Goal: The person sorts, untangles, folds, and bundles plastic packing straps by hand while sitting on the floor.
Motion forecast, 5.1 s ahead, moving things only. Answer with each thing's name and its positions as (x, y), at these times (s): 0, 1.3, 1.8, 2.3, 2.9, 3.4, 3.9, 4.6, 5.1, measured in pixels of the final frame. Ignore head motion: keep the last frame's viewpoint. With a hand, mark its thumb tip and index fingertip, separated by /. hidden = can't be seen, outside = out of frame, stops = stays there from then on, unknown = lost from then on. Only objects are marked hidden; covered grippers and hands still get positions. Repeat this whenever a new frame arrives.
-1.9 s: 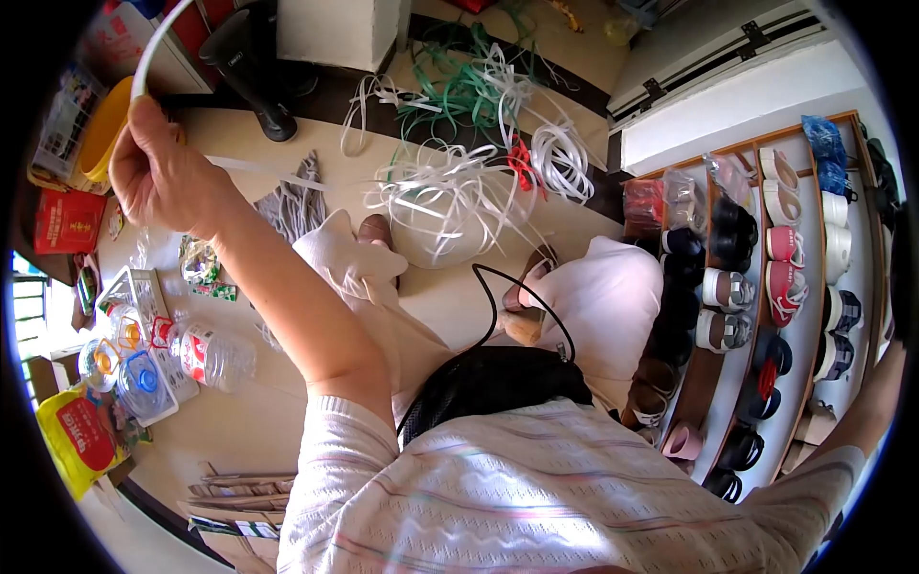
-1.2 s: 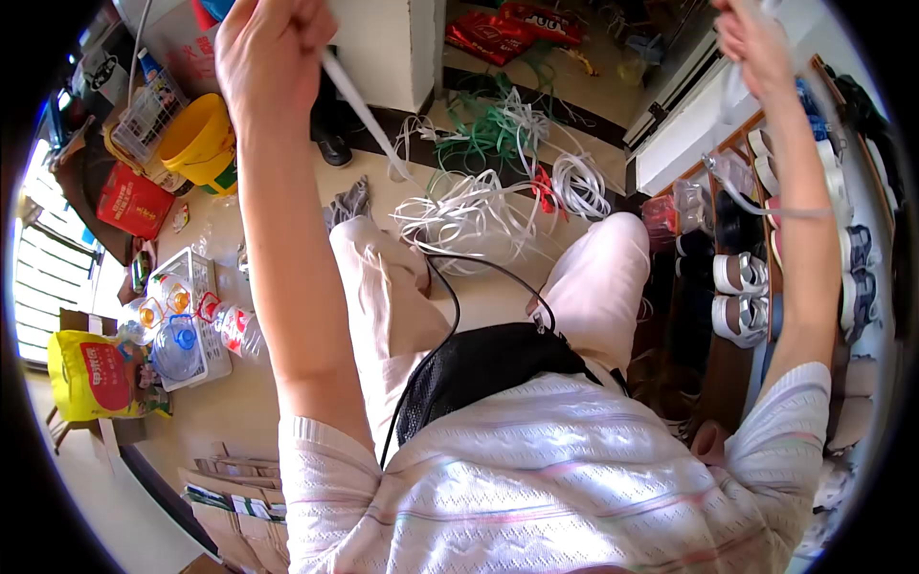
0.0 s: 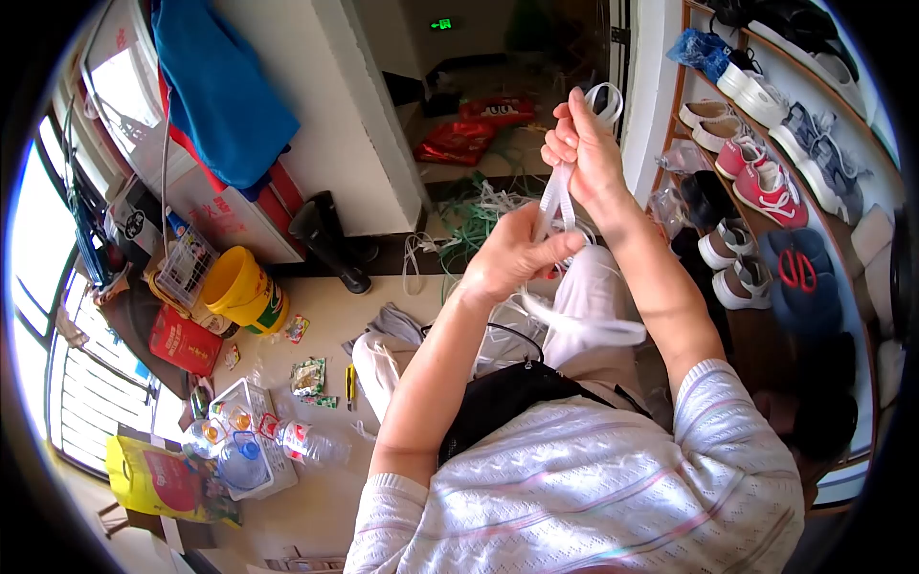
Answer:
white plastic packing strap: (560, 187) (501, 217) (504, 201) (542, 193) (493, 212) (487, 202) (522, 169) (482, 178) (466, 179)
left hand: (579, 233)/(568, 228) (480, 239)/(473, 228) (494, 182)/(510, 189) (542, 235)/(536, 242) (494, 224)/(488, 212) (484, 168)/(468, 142) (516, 235)/(502, 246) (462, 167)/(453, 152) (462, 143)/(414, 93)
right hand: (582, 90)/(561, 115) (524, 231)/(531, 239) (484, 239)/(488, 232) (546, 124)/(536, 140) (505, 236)/(513, 226) (463, 225)/(472, 238) (544, 111)/(535, 113) (458, 203)/(458, 199) (435, 187)/(445, 199)

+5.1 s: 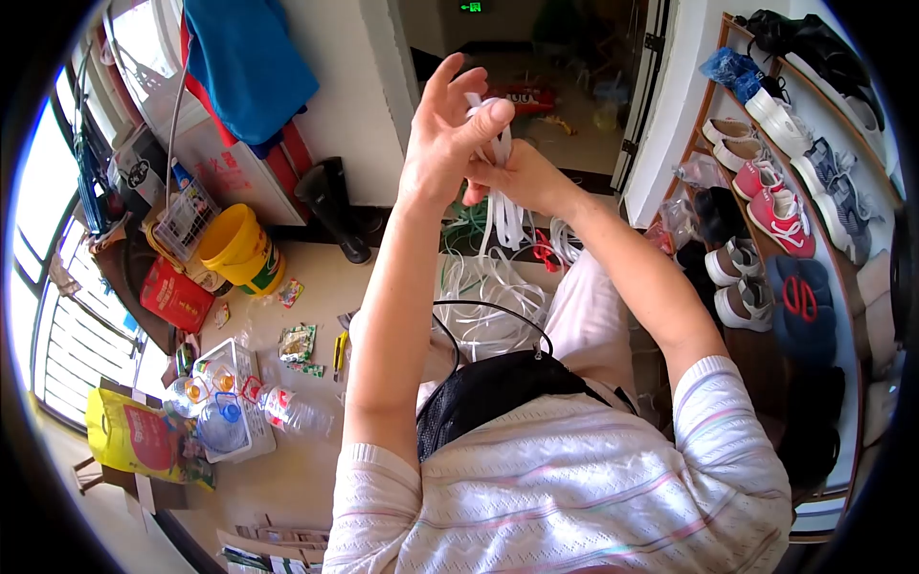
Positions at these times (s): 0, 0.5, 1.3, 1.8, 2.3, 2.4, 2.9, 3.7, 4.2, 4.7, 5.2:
white plastic packing strap: (500, 155) (538, 120) (478, 124) (550, 78) (621, 41) (393, 39) (556, 79) (530, 105) (556, 49) (557, 23) (545, 103)
left hand: (507, 116)/(456, 61) (510, 184)/(497, 195) (479, 78)/(474, 47) unknown
right hand: (466, 159)/(473, 173) (551, 79)/(550, 68) (447, 147)/(453, 145) unknown

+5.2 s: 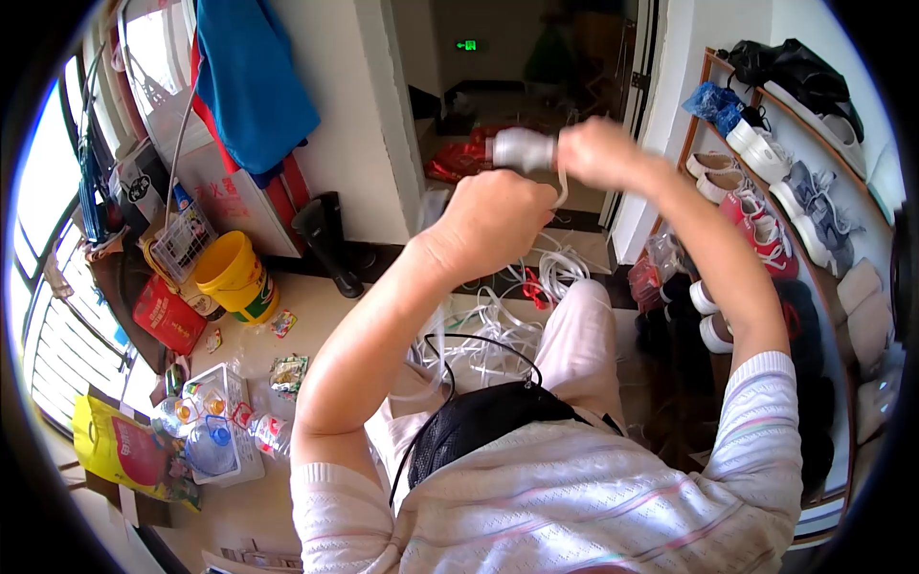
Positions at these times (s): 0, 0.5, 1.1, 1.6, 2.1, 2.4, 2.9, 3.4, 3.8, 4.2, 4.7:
white plastic packing strap: (534, 151) (539, 170) (566, 205) (562, 278) (552, 277) (543, 201) (544, 272) (533, 305) (548, 319) (555, 318) (552, 219)
left hand: (547, 206)/(544, 198) (540, 204)/(533, 198) (541, 258)/(552, 283) (542, 262)/(545, 256) (542, 280)/(544, 271) (559, 300)/(564, 282) (533, 274)/(543, 280) (528, 318)/(525, 309) (541, 310)/(527, 315) (544, 309)/(533, 308) (540, 318)/(548, 311)
right hand: (555, 164)/(566, 166) (535, 196)/(550, 192) (588, 244)/(575, 253) (572, 310)/(574, 309) (561, 298)/(567, 292) (552, 226)/(561, 230) (558, 284)/(556, 287) (534, 316)/(541, 314) (531, 331)/(542, 332) (562, 339)/(565, 330) (555, 249)/(564, 254)

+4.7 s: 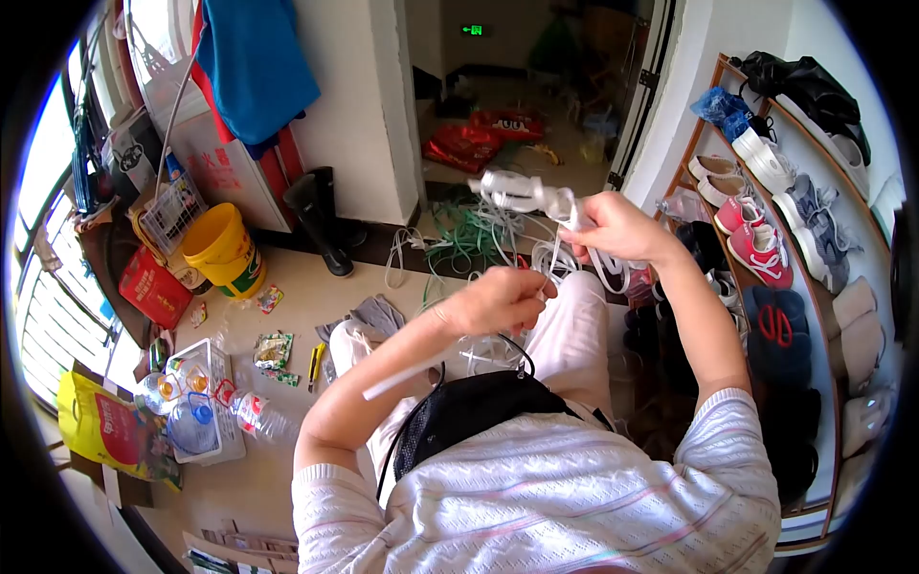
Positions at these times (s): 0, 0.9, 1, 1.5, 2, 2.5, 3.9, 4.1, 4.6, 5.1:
white plastic packing strap: (560, 205) (557, 241) (540, 260) (553, 250) (518, 239) (531, 221) (501, 216) (498, 215) (495, 213) (493, 222)
left hand: (541, 306)/(548, 299) (540, 312)/(548, 302) (538, 315)/(546, 306) (536, 279)/(542, 284) (544, 274)/(530, 276) (539, 269)/(532, 263) (506, 239)/(506, 240) (502, 237)/(503, 239) (493, 232)/(497, 236) (500, 245)/(491, 244)
right hand: (561, 237)/(568, 242) (565, 263)/(567, 264) (562, 283)/(559, 278) (570, 280)/(568, 279) (546, 264)/(558, 277) (526, 235)/(521, 251) (501, 244)/(503, 247) (501, 242)/(503, 244) (495, 242)/(497, 242) (498, 247)/(489, 250)

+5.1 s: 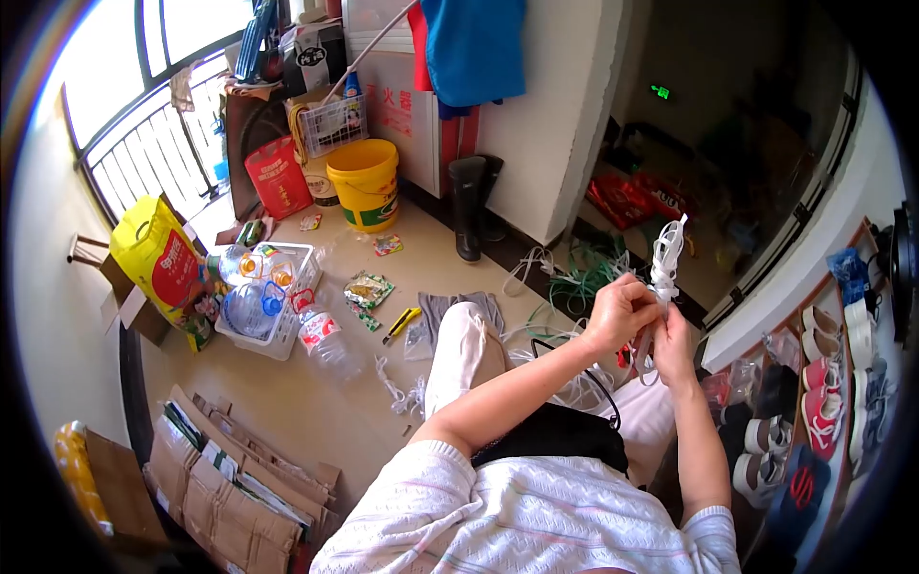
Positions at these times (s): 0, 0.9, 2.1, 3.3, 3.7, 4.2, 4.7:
right hand: (655, 309)/(645, 308) (659, 313)/(657, 318) (659, 315)/(685, 286) (655, 320)/(676, 299) (652, 323)/(672, 299) (653, 325)/(670, 302) (662, 320)/(664, 309)

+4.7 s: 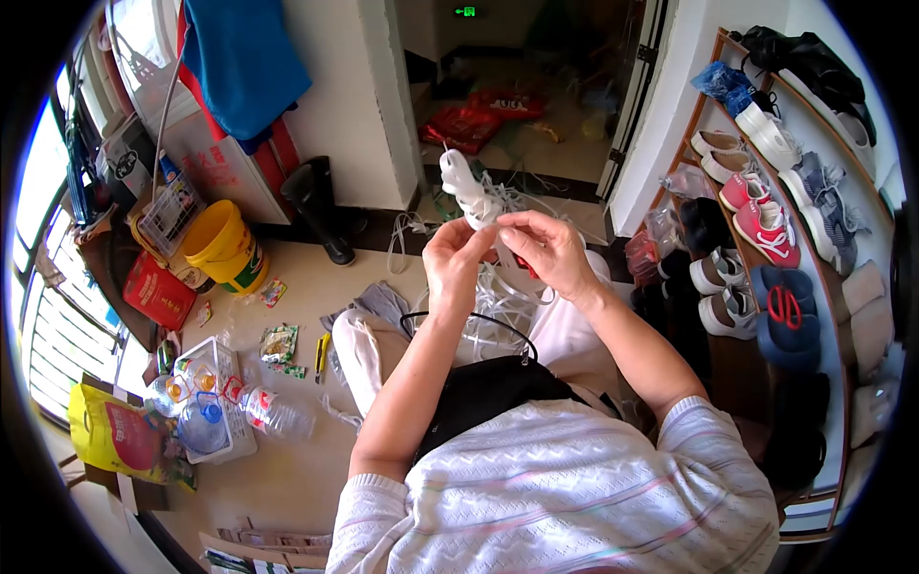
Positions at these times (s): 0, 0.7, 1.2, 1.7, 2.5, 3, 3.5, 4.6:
white plastic packing strap: (481, 212) (496, 227) (494, 224) (503, 240) (501, 232) (501, 236) (508, 243) (489, 224)
left hand: (490, 227)/(486, 222) (496, 229)/(488, 233) (486, 222)/(494, 235) (485, 227)/(501, 237) (474, 230)/(488, 224) (491, 241)/(486, 231) (493, 246)/(496, 233) (472, 235)/(487, 230)
right hand: (506, 239)/(503, 226) (505, 229)/(503, 231) (507, 231)/(504, 231) (513, 234)/(512, 232) (517, 232)/(513, 219) (522, 243)/(517, 234) (524, 238)/(525, 235) (516, 263)/(510, 212)

